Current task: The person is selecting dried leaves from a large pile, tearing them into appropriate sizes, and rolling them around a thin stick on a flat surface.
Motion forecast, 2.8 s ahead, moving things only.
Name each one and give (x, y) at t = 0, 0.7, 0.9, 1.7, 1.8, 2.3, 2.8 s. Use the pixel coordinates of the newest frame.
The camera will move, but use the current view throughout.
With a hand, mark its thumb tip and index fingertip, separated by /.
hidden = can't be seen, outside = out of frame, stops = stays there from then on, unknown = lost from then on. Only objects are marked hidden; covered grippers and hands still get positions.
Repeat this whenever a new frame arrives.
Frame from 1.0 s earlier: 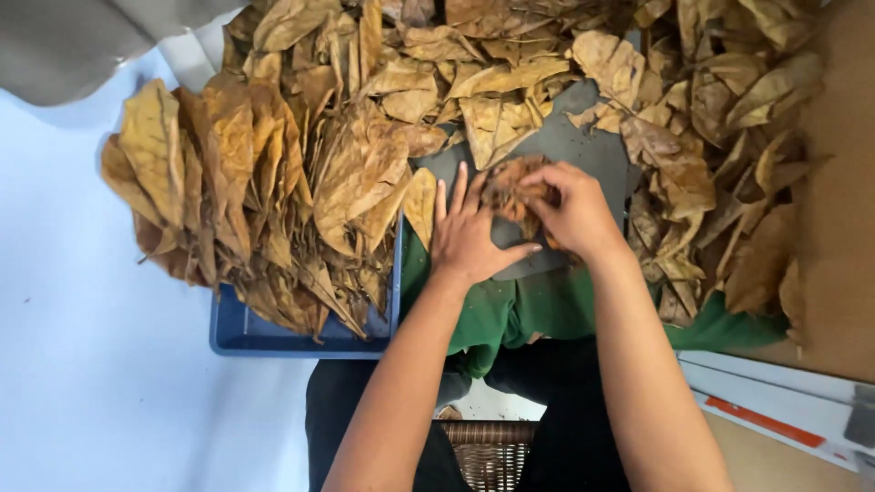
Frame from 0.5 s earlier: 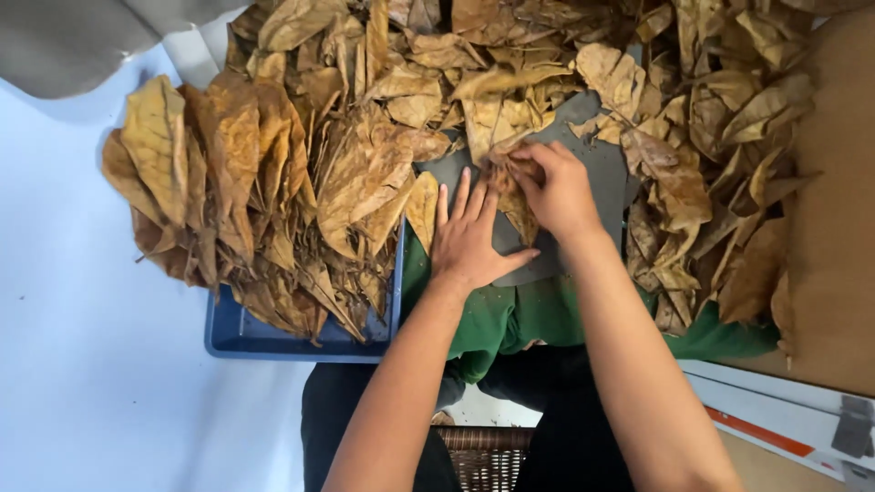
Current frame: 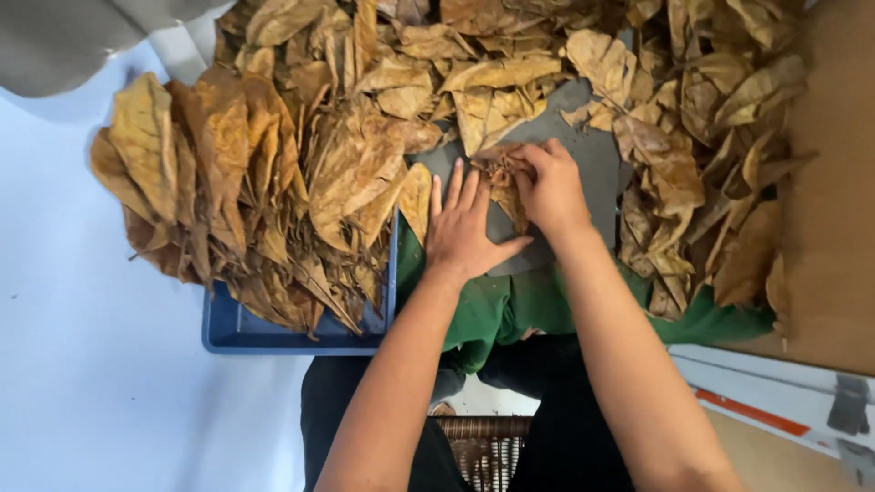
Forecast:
crumpled brown wad: (502, 167) (520, 225) (505, 196) (497, 169) (515, 213) (512, 152) (566, 169)
left hand: (529, 244)/(489, 172) (525, 244)/(487, 167) (522, 244)/(488, 168) (525, 244)/(487, 169) (525, 241)/(488, 167) (526, 238)/(493, 162) (503, 224)/(506, 174)
right hand: (520, 175)/(516, 163) (525, 212)/(521, 203) (520, 197)/(517, 189) (514, 175)/(511, 157) (524, 208)/(521, 189) (531, 161)/(527, 145) (581, 178)/(583, 158)

